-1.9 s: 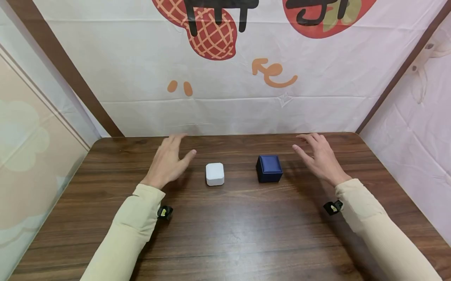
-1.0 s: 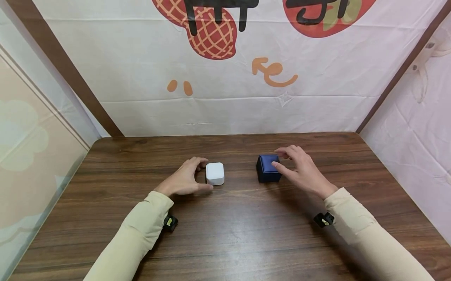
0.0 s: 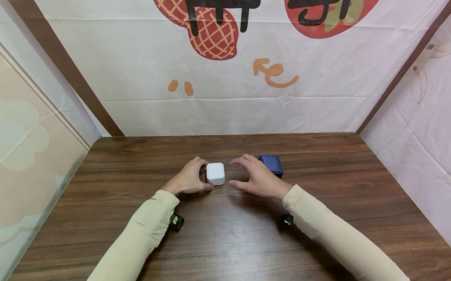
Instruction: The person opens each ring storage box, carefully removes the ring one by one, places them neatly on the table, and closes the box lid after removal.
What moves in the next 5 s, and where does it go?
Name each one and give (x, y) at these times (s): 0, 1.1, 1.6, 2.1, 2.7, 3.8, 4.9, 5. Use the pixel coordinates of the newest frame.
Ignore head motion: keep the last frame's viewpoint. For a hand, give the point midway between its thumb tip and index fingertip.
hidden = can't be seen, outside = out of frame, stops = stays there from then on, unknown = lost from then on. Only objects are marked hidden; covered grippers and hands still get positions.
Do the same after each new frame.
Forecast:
right hand: (221, 173) (212, 173) (210, 174) (211, 175) (211, 169) (215, 174) (210, 177) (210, 177)

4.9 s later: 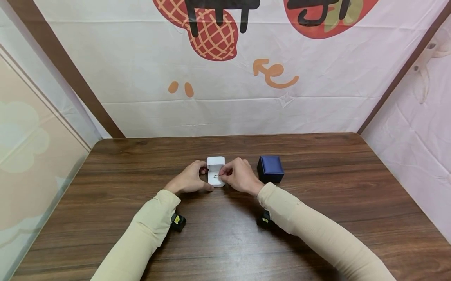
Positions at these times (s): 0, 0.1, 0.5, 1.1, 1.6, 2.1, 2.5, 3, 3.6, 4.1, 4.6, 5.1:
thin silver ring: (216, 176) (216, 176) (219, 175) (221, 194) (219, 206) stops
right hand: (210, 178) (210, 178) (212, 177) (214, 196) (213, 204) (213, 204) (212, 202) (215, 174) (213, 165) (210, 165) (211, 172) (212, 175)

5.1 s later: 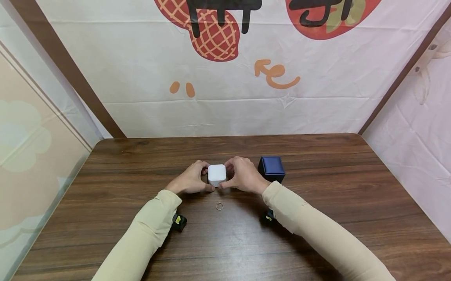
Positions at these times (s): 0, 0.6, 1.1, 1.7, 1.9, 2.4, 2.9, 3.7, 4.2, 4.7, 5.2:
left hand: (204, 179) (206, 174) (232, 162) (256, 166) (258, 167) (258, 166) (257, 161) (256, 153) (251, 151) (254, 167) (259, 172)
right hand: (213, 176) (247, 162) (271, 168) (270, 171) stops

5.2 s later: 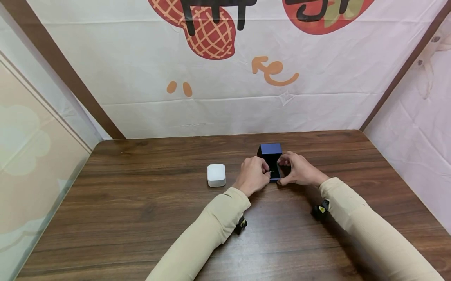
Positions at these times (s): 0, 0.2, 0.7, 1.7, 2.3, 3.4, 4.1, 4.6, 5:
gold ring: (271, 171) (271, 171) (272, 172) (274, 171) (275, 184) hidden (276, 203) stops
left hand: (259, 171) (260, 171) (259, 171) (261, 170) (263, 185) (264, 202) (257, 192) (249, 156) (254, 149)

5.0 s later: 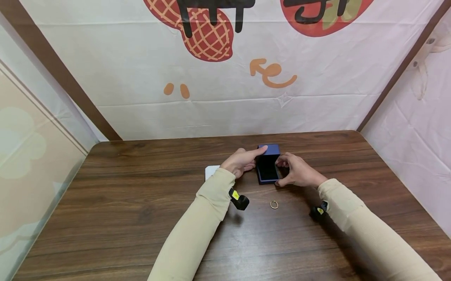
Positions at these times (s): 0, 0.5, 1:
left hand: (252, 151) (255, 156) (255, 166)

